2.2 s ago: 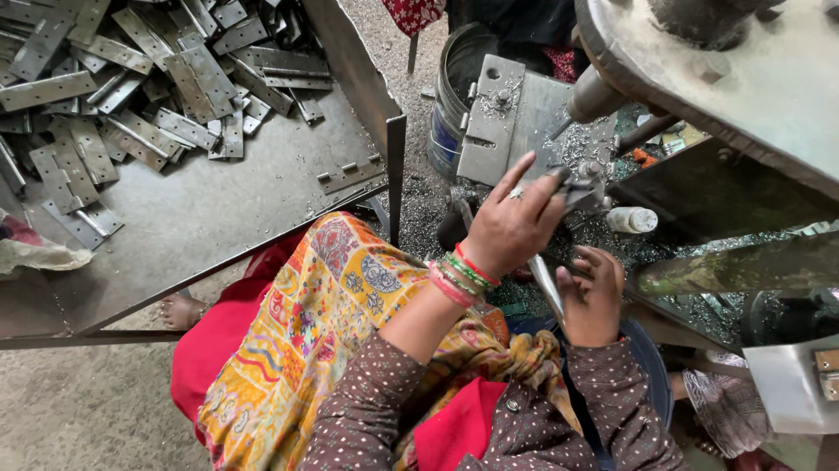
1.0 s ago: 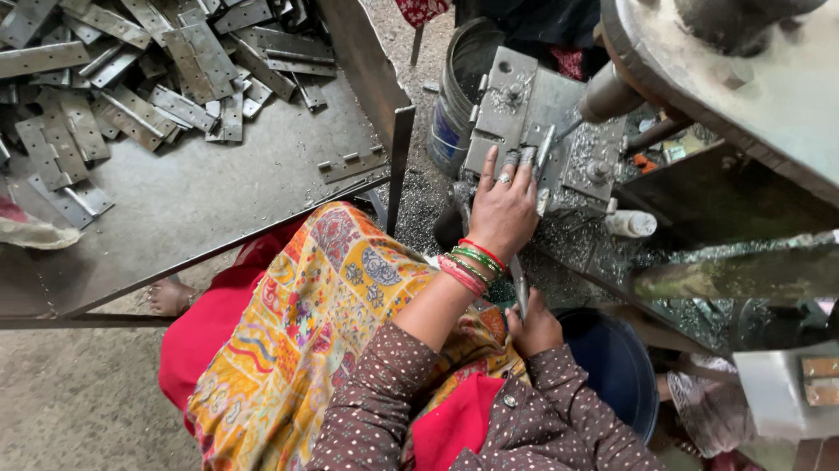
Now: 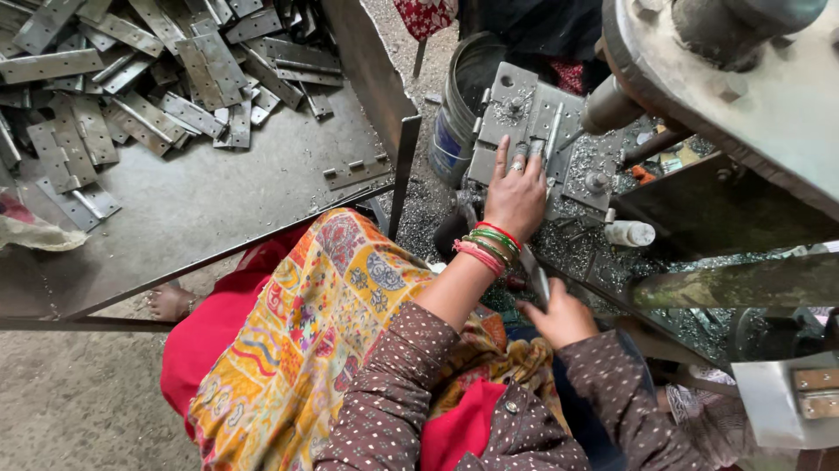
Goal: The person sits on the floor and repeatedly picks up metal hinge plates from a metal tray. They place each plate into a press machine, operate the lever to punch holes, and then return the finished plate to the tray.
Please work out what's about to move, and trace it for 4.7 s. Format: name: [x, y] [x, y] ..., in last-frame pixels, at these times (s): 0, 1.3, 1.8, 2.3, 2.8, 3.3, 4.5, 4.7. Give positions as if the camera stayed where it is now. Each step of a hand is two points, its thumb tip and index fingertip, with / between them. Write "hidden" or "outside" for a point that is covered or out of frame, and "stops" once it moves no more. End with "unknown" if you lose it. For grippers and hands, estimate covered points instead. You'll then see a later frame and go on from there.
steel butt hinge: [551, 133] [543, 109] stops
steel butt hinge: hidden hidden hidden hidden [202, 127] [206, 110] [374, 132] [480, 149]
bent steel machine lever: [532, 268] [533, 250] [552, 261] [555, 279] [543, 264] [542, 264] [519, 257] [521, 255]
left hand: [536, 183]/[533, 163] [371, 179]/[355, 161] [250, 93]/[218, 78] unknown
right hand: [521, 307]/[547, 293] [535, 290]/[559, 268] [542, 294]/[559, 267] [540, 308]/[561, 279] [542, 305]/[565, 278] [541, 306]/[564, 279] [513, 297]/[543, 271] [511, 294]/[541, 269]

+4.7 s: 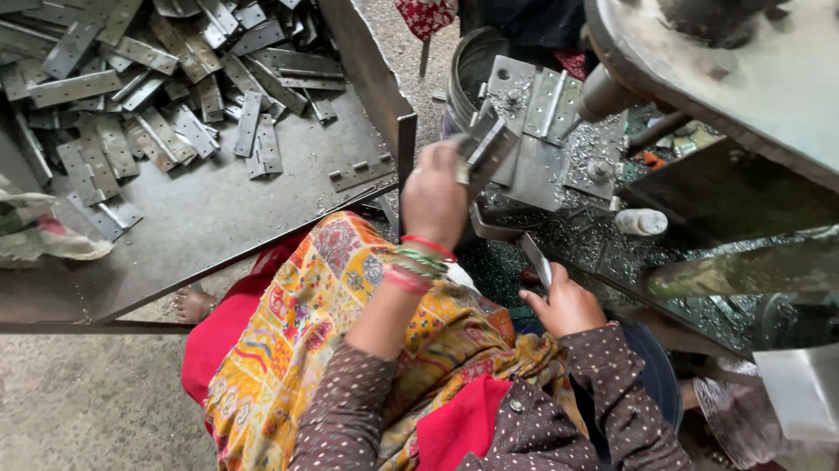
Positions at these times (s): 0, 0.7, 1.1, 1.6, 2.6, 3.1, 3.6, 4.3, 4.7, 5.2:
steel butt hinge: [485, 147] [544, 158] [544, 159] [545, 146] [551, 125] [552, 106] [548, 121] [525, 161] [522, 154] [541, 163]
bent steel machine lever: [534, 254] [534, 268] [533, 270] [524, 281] [521, 276] [528, 271] [533, 259] [544, 276] [539, 267] [522, 284]
left hand: [458, 164]/[454, 143] [529, 200]/[525, 177] [530, 196]/[527, 175] [527, 198]/[525, 178] [535, 178]/[532, 161] [537, 152]/[535, 141] [536, 180]/[535, 162] [569, 187]/[566, 182] [520, 187]/[506, 161] [529, 204]/[525, 184]
right hand: [524, 294]/[555, 268] [520, 302]/[550, 281] [520, 304]/[550, 288] [512, 316]/[539, 304] [511, 311]/[536, 300] [518, 305]/[548, 294] [542, 288]/[564, 267] [559, 285]/[578, 264] [557, 284]/[572, 266] [516, 308]/[537, 293]

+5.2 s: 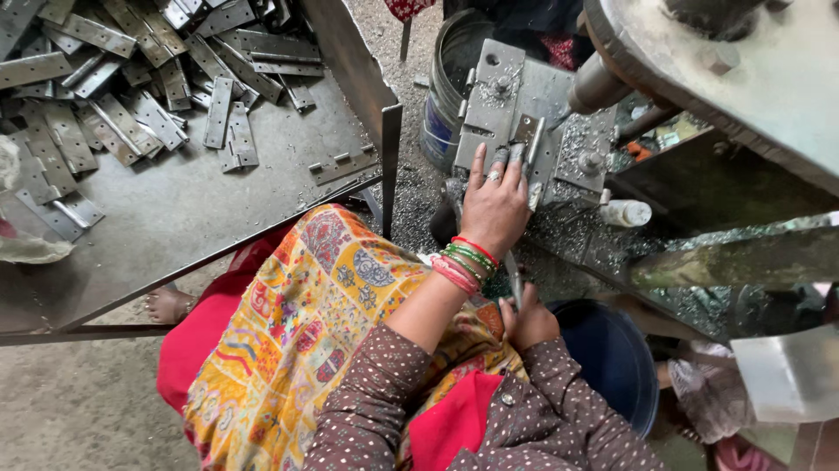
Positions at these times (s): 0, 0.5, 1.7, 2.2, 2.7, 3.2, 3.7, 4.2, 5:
steel butt hinge: [532, 149] [535, 129] [543, 115] [545, 98] [541, 92] stops
steel butt hinge: [218, 111] [218, 111] [218, 111] [218, 111] [218, 111] [218, 111] [234, 106] [252, 152] [528, 158]
steel butt hinge: [239, 140] [239, 140] [239, 140] [239, 140] [239, 140] [236, 124] [261, 157] [258, 160] [252, 169]
bent steel machine lever: [513, 272] [522, 262] [520, 265] [527, 247] [516, 268] [527, 242] [547, 255] [515, 242] [528, 263]
left hand: [520, 192]/[516, 171] [525, 168]/[519, 147] [531, 162]/[527, 141] [532, 156]/[525, 139] [493, 165]/[498, 153] [255, 135]/[226, 124] [235, 129]/[221, 118] [236, 142]/[219, 131] [514, 196]/[511, 166]
right hand: [507, 296]/[527, 280] [514, 293]/[540, 279] [508, 299]/[537, 286] [516, 292]/[549, 277] [502, 310]/[526, 288] [550, 271]/[566, 246] [568, 282]/[584, 268] [531, 273]/[540, 251] [518, 287]/[538, 253]

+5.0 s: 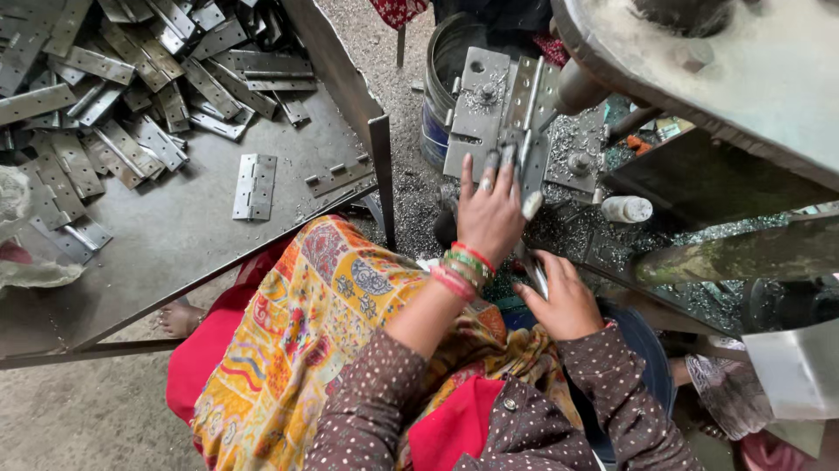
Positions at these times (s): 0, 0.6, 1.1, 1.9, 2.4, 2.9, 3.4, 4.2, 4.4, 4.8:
steel butt hinge: [523, 162] [524, 160] [527, 134] [533, 98] [528, 103] [544, 202] [494, 143] [520, 147] [523, 150] [520, 131]
bent steel machine lever: [531, 266] [518, 273] [517, 276] [526, 256] [523, 259] [527, 270] [526, 256] [514, 276] [523, 267] [513, 274]
left hand: [512, 199]/[507, 171] [513, 192]/[509, 168] [511, 186]/[507, 164] [517, 144]/[514, 133] [514, 157]/[512, 146] [530, 208]/[529, 197] [502, 172]/[490, 140] [510, 195]/[505, 173] [512, 183]/[506, 165] [508, 180]/[501, 157]
right hand: [522, 289]/[541, 255] [510, 306]/[536, 288] [504, 310]/[531, 296] [518, 298]/[547, 285] [521, 291]/[544, 272] [537, 272]/[569, 242] [534, 279]/[561, 249] [502, 308]/[524, 291] [510, 299]/[539, 280] [500, 307]/[521, 298]

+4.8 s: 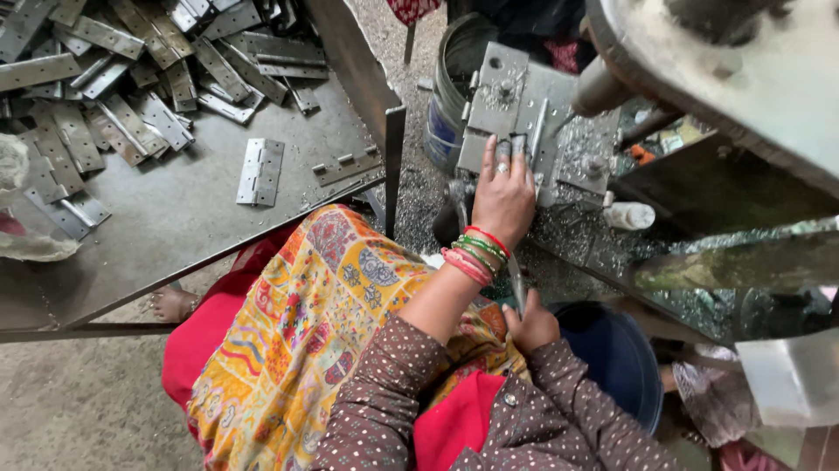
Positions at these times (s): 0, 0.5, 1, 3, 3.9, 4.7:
steel butt hinge: [537, 132] [545, 119] [543, 108] hidden [540, 86] [540, 86]
steel butt hinge: [260, 171] [260, 171] [260, 171] [273, 198] [525, 155] [530, 155]
left hand: [520, 181]/[514, 158] [532, 168]/[526, 150] [530, 155]/[524, 143] [264, 204]/[262, 186] [512, 195]/[509, 174] [515, 199]/[511, 183]
right hand: [501, 307]/[522, 300] [506, 306]/[529, 297] [515, 308]/[541, 296] unknown

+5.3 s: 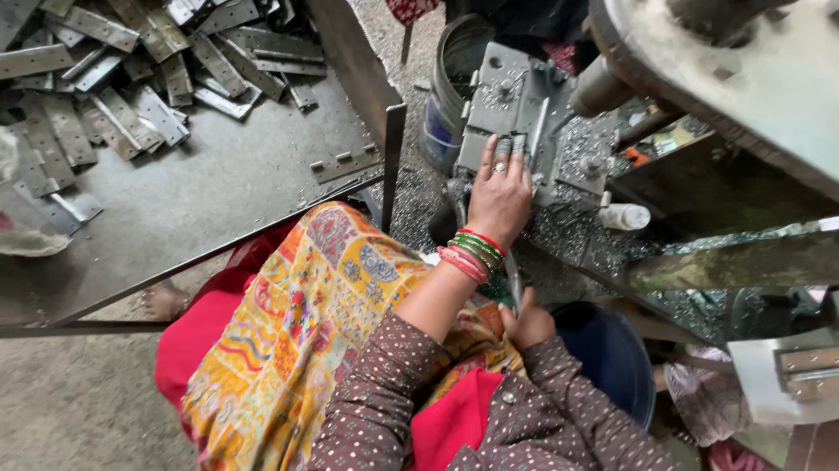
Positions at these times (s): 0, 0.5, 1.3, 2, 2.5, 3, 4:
steel butt hinge: [537, 131] [543, 108] [545, 89] [560, 184] [513, 133] [532, 144] [531, 130]
bent steel machine lever: [511, 272] [512, 268] [515, 264] [533, 268] [530, 253] [517, 257] [519, 260]
left hand: [521, 175]/[515, 156] [531, 161]/[523, 145] [526, 132]/[521, 119] [555, 198]/[552, 196] [503, 150]/[489, 124] [519, 184]/[516, 156] [520, 172]/[516, 151]
right hand: [499, 303]/[524, 294] [504, 298]/[528, 288] [502, 294]/[531, 278] [545, 265]/[568, 246] [545, 270]/[559, 252] [519, 285]/[542, 264] [508, 293]/[535, 279]

